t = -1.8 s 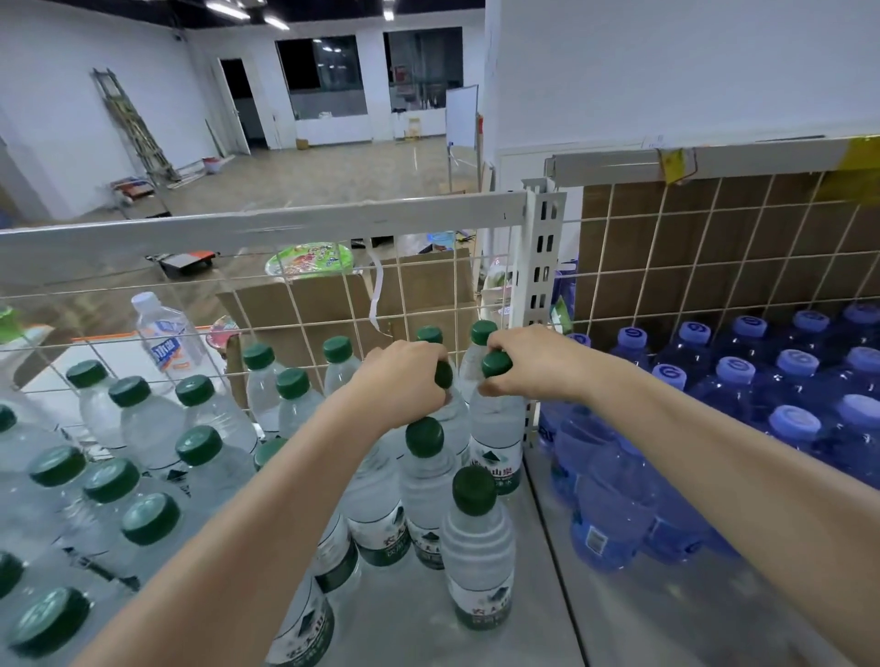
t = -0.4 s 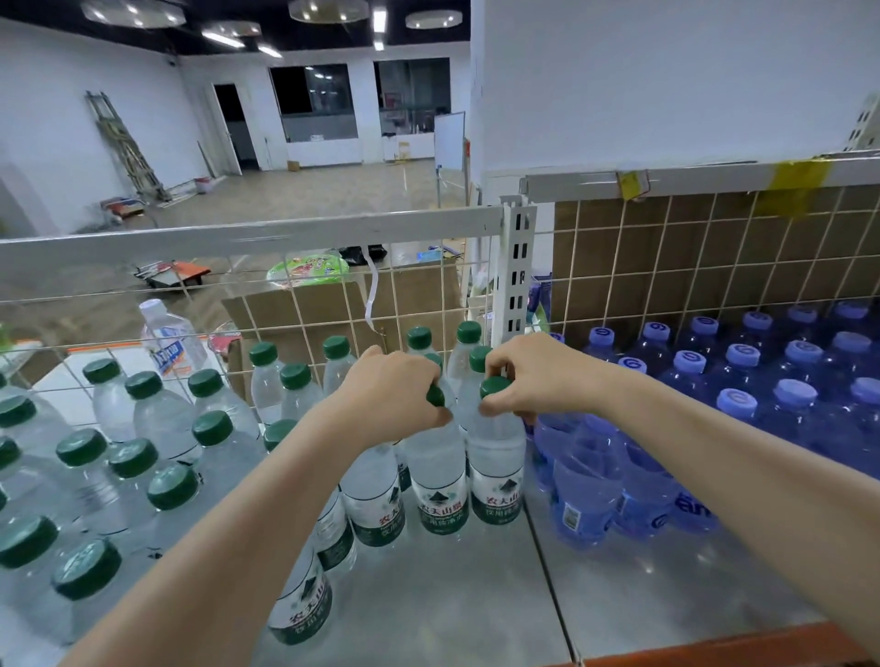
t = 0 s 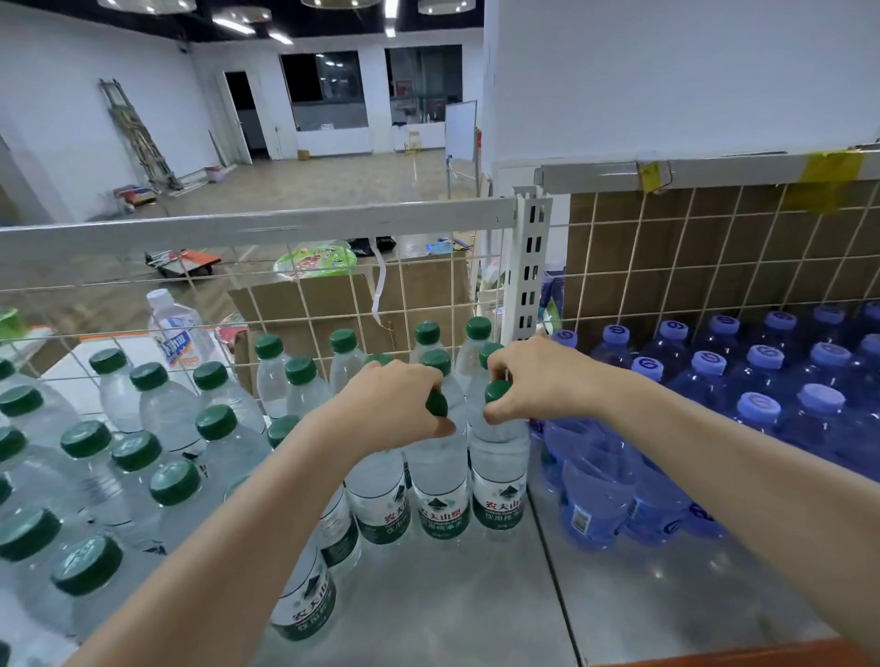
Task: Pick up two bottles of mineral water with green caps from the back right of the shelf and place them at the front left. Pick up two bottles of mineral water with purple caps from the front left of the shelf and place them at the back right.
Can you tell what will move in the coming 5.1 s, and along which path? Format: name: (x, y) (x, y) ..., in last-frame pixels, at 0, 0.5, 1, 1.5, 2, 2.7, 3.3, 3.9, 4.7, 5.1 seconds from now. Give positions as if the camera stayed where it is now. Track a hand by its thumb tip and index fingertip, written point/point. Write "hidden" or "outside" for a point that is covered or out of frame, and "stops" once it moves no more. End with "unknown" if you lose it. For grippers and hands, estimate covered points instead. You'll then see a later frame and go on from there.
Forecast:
green-capped water bottle: (377, 481) (377, 481) (377, 481) (377, 481) (377, 481) (377, 481) (377, 481) (377, 481) (385, 426) (386, 426)
green-capped water bottle: (377, 363) (377, 363) (377, 363) (360, 376) (358, 368) (368, 368) (375, 375) (361, 363) stops
green-capped water bottle: (346, 366) (346, 366) (346, 366) (347, 384) (340, 385) (336, 391) (339, 393) (330, 344) stops
green-capped water bottle: (308, 395) (308, 395) (308, 395) (308, 395) (308, 395) (308, 395) (308, 395) (308, 395) (320, 421) (316, 421)
left hand: (456, 417)/(428, 402) (449, 372)/(421, 364) (345, 341)/(326, 336) (344, 356)/(342, 342) (335, 345)/(327, 335) (335, 358)/(336, 343) (335, 353)/(331, 342) (330, 344)/(298, 334) (334, 395)/(325, 377) (330, 398)/(324, 379)
right hand: (480, 409)/(502, 389) (445, 378)/(480, 365) (390, 355)/(401, 345) (364, 375)/(379, 357) (363, 349)/(382, 336) (364, 341)/(385, 328) (362, 346)/(383, 332) (348, 349)/(365, 340) (359, 385)/(380, 376) (363, 382)/(384, 372)

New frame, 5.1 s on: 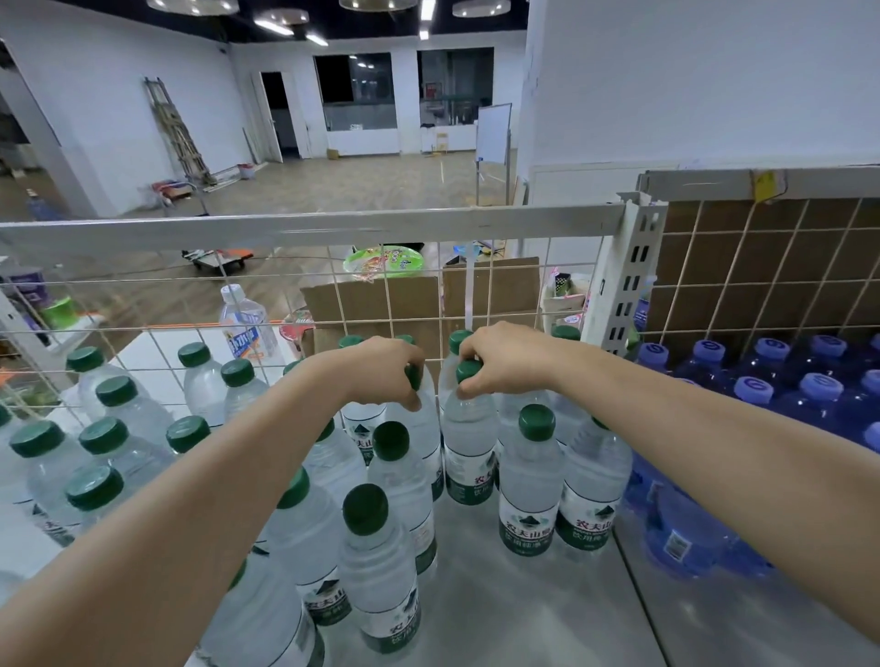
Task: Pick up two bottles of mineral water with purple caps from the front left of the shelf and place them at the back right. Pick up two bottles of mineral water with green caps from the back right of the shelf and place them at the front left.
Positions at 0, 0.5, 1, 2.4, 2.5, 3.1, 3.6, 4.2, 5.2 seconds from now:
green-capped water bottle: (404, 492) (404, 492) (404, 492) (469, 485) (471, 480) (471, 490) stops
green-capped water bottle: (421, 429) (421, 428) (405, 400) stops
green-capped water bottle: (337, 465) (337, 465) (337, 465) (415, 480) (418, 476) (422, 486) (421, 478) (414, 469) (414, 469)
green-capped water bottle: (362, 415) (362, 415) (362, 415) (362, 415) (362, 415) (362, 415) (362, 415) (362, 415) (350, 398)
green-capped water bottle: hidden hidden hidden (287, 391) (287, 391) (287, 391) (287, 391) (287, 391) (299, 413)
left hand: (421, 405)/(412, 384) (425, 405)/(412, 384) (400, 388)/(378, 380) (419, 453)/(410, 432) (426, 445)/(410, 426) (429, 459)/(409, 434) (425, 447)/(405, 423) (328, 377)/(304, 376) (318, 390)/(315, 373)
right hand: (454, 390)/(473, 379) (458, 390)/(473, 376) (464, 385)/(468, 374) (456, 441)/(464, 408) (461, 432)/(467, 403) (460, 447)/(471, 415) (456, 445)/(470, 420) (400, 404)/(423, 397) (337, 359)/(357, 345)

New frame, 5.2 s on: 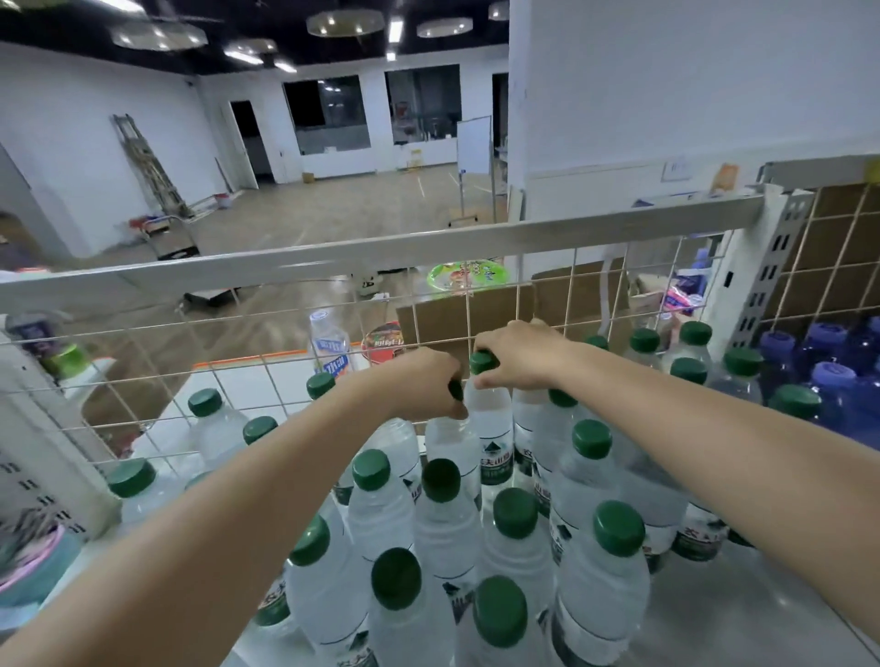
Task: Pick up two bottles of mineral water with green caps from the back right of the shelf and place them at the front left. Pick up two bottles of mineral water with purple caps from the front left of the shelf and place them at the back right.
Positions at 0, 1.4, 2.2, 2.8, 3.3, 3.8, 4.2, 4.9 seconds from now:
green-capped water bottle: (490, 417) (538, 368) stops
green-capped water bottle: (452, 437) (484, 387) stops
green-capped water bottle: (396, 447) (396, 447) (443, 433) (510, 445) (509, 449) (505, 408) stops
green-capped water bottle: (325, 395) (325, 395) (360, 439) (456, 451) (457, 449) (455, 434) stops
green-capped water bottle: (517, 557) (517, 557) (517, 557) (517, 557) (517, 557) (517, 557) (525, 571) (523, 512)
green-capped water bottle: (447, 529) (447, 529) (447, 529) (447, 529) (447, 529) (447, 529) (453, 548) (466, 530)
left hand: (467, 411)/(453, 394) (362, 351)/(354, 352) (359, 414)/(360, 393) (467, 419)/(443, 404) (463, 423)/(439, 407) (469, 418)/(433, 406) (476, 510)/(442, 483) (476, 470)/(460, 454)
right hand: (470, 377)/(482, 361) (416, 375)/(427, 365) (420, 415)/(432, 397) (490, 411)/(500, 392) (489, 420)/(494, 398) (465, 427)/(478, 406) (478, 534)/(503, 501) (504, 469)/(515, 441)

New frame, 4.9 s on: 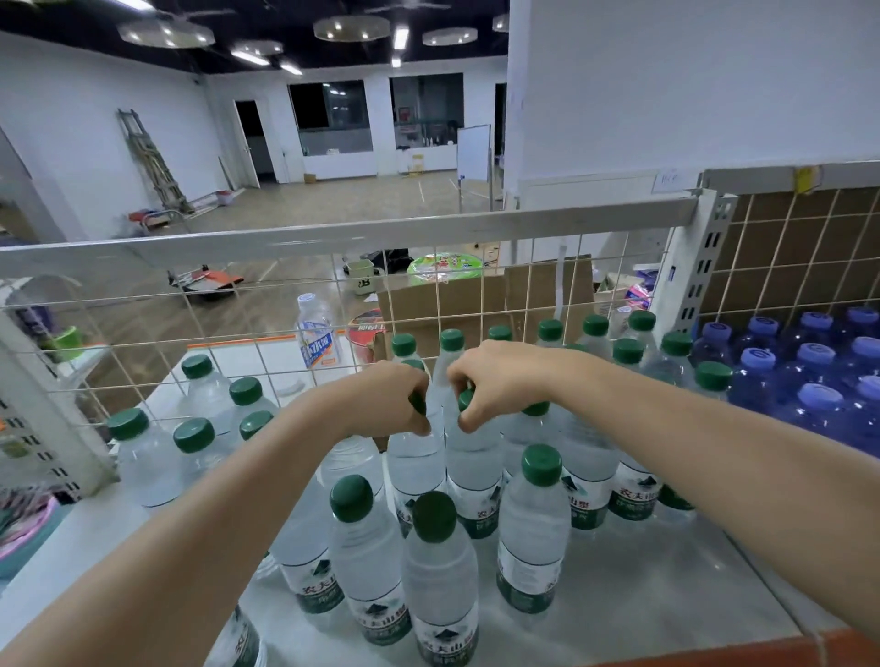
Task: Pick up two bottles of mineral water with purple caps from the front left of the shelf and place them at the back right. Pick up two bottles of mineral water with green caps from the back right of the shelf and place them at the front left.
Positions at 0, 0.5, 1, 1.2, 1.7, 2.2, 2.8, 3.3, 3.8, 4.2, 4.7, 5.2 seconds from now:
green-capped water bottle: (532, 531) (532, 531) (532, 531) (532, 531) (531, 541) (533, 574) (499, 388) (350, 245) (341, 337) (352, 380) (352, 394) (324, 376)
green-capped water bottle: (474, 465) (473, 464) (404, 457) stops
green-capped water bottle: (415, 463) (415, 462) (425, 481) stops
green-capped water bottle: (441, 580) (441, 580) (441, 580) (441, 580) (444, 582) (445, 589) (375, 379) (269, 273) (303, 357) (318, 401) (321, 407) (310, 359)
left hand: (433, 425)/(420, 410) (434, 429)/(417, 410) (409, 393)/(383, 395) (437, 418)/(402, 420) (482, 549)/(432, 509) (470, 534)/(438, 523) (373, 200)/(327, 220) (220, 132)/(190, 150) (305, 282)/(281, 283) (326, 349)/(305, 352) (327, 365)/(313, 360) (315, 373)/(298, 363)
right hand: (457, 424)/(469, 402) (449, 424)/(465, 404) (404, 408)/(419, 393) (408, 421)/(423, 404) (470, 472)/(519, 449) (511, 514)/(541, 504) (447, 215)/(509, 226) (313, 122)/(352, 126) (315, 259)/(345, 262) (329, 340)/(355, 326) (341, 364)/(355, 347) (304, 401)/(332, 393)

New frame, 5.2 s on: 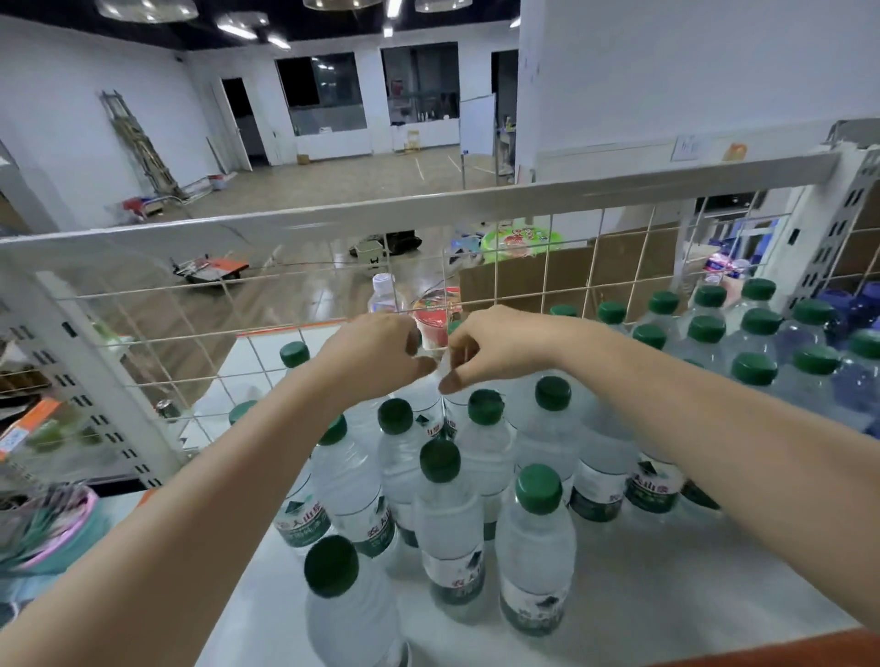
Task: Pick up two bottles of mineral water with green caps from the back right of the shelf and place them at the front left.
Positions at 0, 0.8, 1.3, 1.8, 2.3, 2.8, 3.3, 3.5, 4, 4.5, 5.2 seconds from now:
green-capped water bottle: (536, 553) (536, 553) (536, 553) (536, 553) (536, 553) (523, 548) (492, 472) (487, 469) (483, 472) (480, 482) (480, 482)
green-capped water bottle: (487, 454) (485, 431) (482, 418) (477, 432) (595, 484) (595, 484) (595, 484) (595, 484) (595, 484) hidden hidden
green-capped water bottle: (401, 461) (427, 422) (428, 420) (423, 424) (445, 415) (445, 415) (445, 415) (445, 415) (445, 415) (445, 415) hidden
green-capped water bottle: (448, 523) (448, 523) (448, 523) (448, 523) (448, 523) (444, 530) (429, 477) (426, 478) (423, 480) stops
green-capped water bottle: (390, 458) (390, 458) (390, 458) (390, 458) (390, 458) (390, 458) (390, 458) (390, 458) (390, 458) (363, 448) (333, 437)
left hand: (437, 358)/(412, 348) (439, 369)/(422, 364) (442, 379)/(420, 367) (445, 384)/(423, 336) (468, 390)/(433, 388) (466, 497)/(439, 468) (442, 435)/(425, 417) (434, 433)/(420, 417) (426, 432)/(407, 411) (358, 383)/(326, 374) (359, 437)/(339, 419)
right hand: (435, 388)/(453, 378) (457, 384)/(476, 369) (462, 377)/(475, 363) (459, 382)/(472, 339) (449, 398)/(480, 392) (505, 528)/(532, 483) (471, 421)/(506, 403) (464, 416)/(489, 400) (461, 419)/(479, 396) (390, 367)/(412, 360) (343, 399)/(361, 377)

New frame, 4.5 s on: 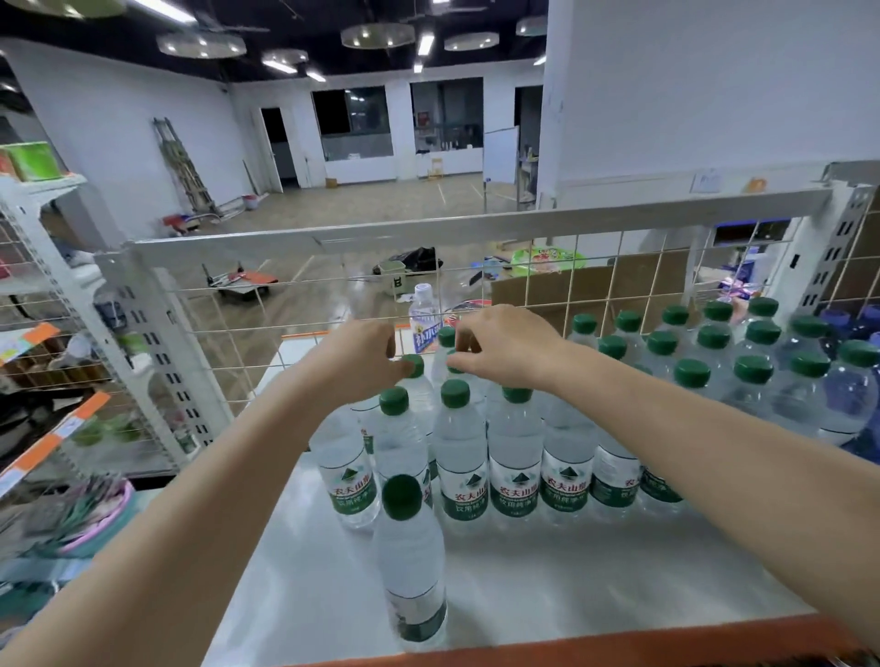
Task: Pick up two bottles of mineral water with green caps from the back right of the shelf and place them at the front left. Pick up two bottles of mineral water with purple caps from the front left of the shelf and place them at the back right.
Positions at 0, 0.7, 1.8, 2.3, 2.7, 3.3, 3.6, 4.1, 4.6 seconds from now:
green-capped water bottle: (403, 447) (396, 461) (371, 476) (350, 499) (345, 502) (366, 478) (390, 440) (398, 382) (401, 372)
green-capped water bottle: (432, 401) (402, 398) (389, 416) (379, 454) (375, 453) (404, 474) (410, 477) (378, 434) (386, 403)
left hand: (417, 361)/(390, 355) (412, 410)/(396, 394) (388, 426)/(370, 412) (350, 445)/(343, 427) (338, 449)/(333, 433) (378, 420)/(358, 413) (401, 391)/(383, 382) (404, 355)/(400, 346) (408, 346)/(402, 344)
right hand: (443, 351)/(459, 348) (397, 381)/(411, 364) (383, 372)/(401, 353) (378, 422)/(390, 395) (385, 430)/(394, 404) (406, 449)/(418, 419) (406, 445)/(416, 417) (388, 401)/(404, 380) (392, 375)/(410, 358)

